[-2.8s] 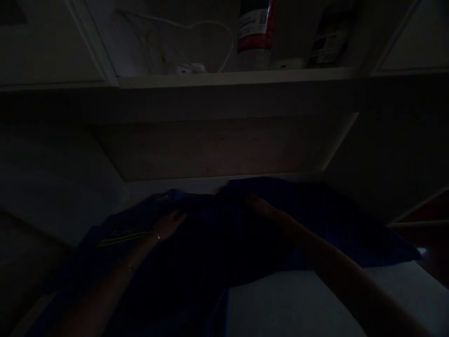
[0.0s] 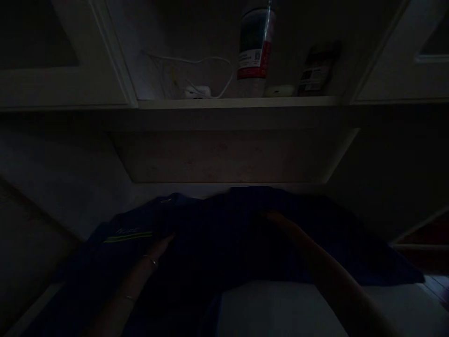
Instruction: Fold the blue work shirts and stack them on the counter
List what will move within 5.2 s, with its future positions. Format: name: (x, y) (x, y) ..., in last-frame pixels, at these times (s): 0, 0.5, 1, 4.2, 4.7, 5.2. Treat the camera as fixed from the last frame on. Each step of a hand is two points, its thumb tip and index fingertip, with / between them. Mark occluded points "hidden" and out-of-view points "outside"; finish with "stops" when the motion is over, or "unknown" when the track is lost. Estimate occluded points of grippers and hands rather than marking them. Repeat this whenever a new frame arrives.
blue work shirt with thin yellow stripes: (144, 267) (144, 267) (144, 267) (183, 292) (213, 287) (214, 283)
pile of folded navy shirts: (309, 236) (280, 225) (288, 237) (342, 242) stops
left hand: (176, 232)/(178, 238) (219, 190)/(216, 190) (249, 202)/(246, 191) unknown

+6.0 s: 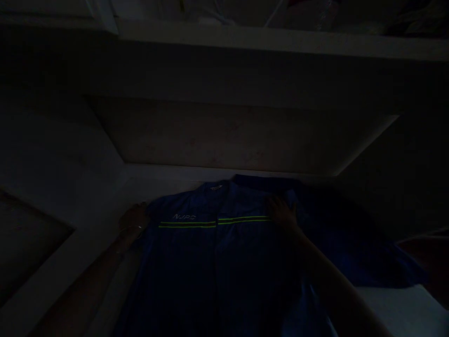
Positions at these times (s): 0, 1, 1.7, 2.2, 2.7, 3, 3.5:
blue work shirt with thin yellow stripes: (216, 262) (212, 271) (217, 272) (219, 270) (220, 282) stops
left hand: (148, 211)/(146, 209) (142, 206)/(141, 200) (144, 233)/(146, 221) (147, 230)/(144, 218) (147, 230)/(144, 218) (111, 253)/(122, 240) (104, 324)/(119, 299)
right hand: (269, 205)/(267, 197) (268, 204)/(269, 195) (297, 211)/(303, 215) (291, 203)/(294, 195) (284, 208)/(283, 200) (301, 247)/(295, 229) (288, 289)/(281, 268)

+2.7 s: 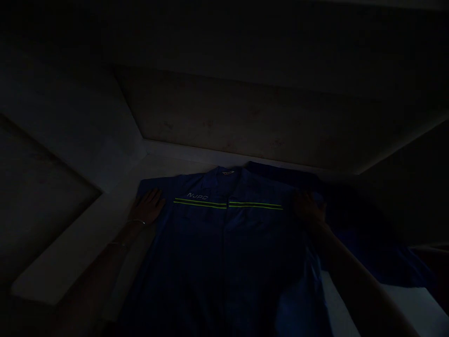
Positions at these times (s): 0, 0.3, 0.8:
left hand: (164, 201)/(161, 190) (133, 215)/(141, 206) (130, 267)/(140, 251)
right hand: (295, 198)/(295, 191) (308, 235)/(304, 219) (289, 268)/(285, 250)

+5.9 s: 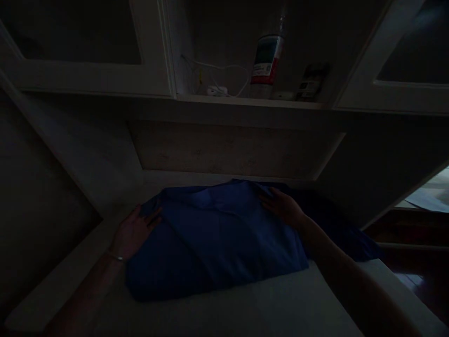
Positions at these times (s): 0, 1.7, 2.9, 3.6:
blue work shirt with thin yellow stripes: (217, 242) (289, 222) stops
left hand: (142, 205)/(150, 206) (242, 207)/(237, 206) (252, 240)/(250, 227) (166, 265)/(176, 255)
right hand: (273, 192)/(265, 191) (334, 209)/(336, 211) (318, 240)/(313, 230) (294, 250)/(290, 241)

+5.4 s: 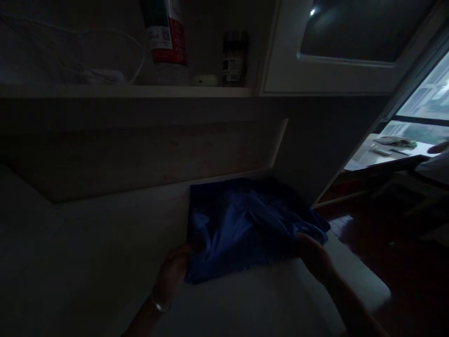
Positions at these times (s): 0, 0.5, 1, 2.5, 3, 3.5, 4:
blue work shirt with thin yellow stripes: (249, 232) (254, 273) (191, 288) (104, 260) stops
navy work shirt with wide yellow stripes: hidden hidden (250, 223) (250, 223) (250, 223) (242, 218) (250, 220)
left hand: (189, 248)/(199, 252) (204, 253)/(192, 244) (140, 259)/(146, 258) (36, 274)/(44, 261) (113, 247)/(120, 231) (146, 224)/(146, 224) (196, 230)/(193, 229)

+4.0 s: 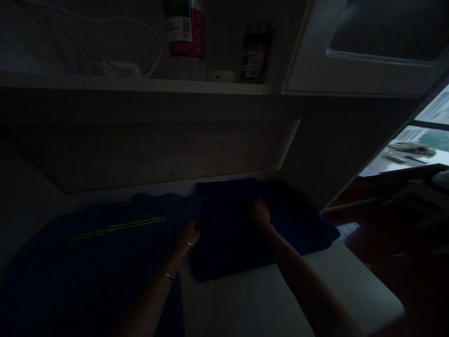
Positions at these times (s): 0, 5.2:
navy work shirt with wide yellow stripes: (256, 223) (91, 294)
left hand: (200, 229)/(197, 227) outside
right hand: (251, 205)/(252, 205) (203, 236)/(206, 231)

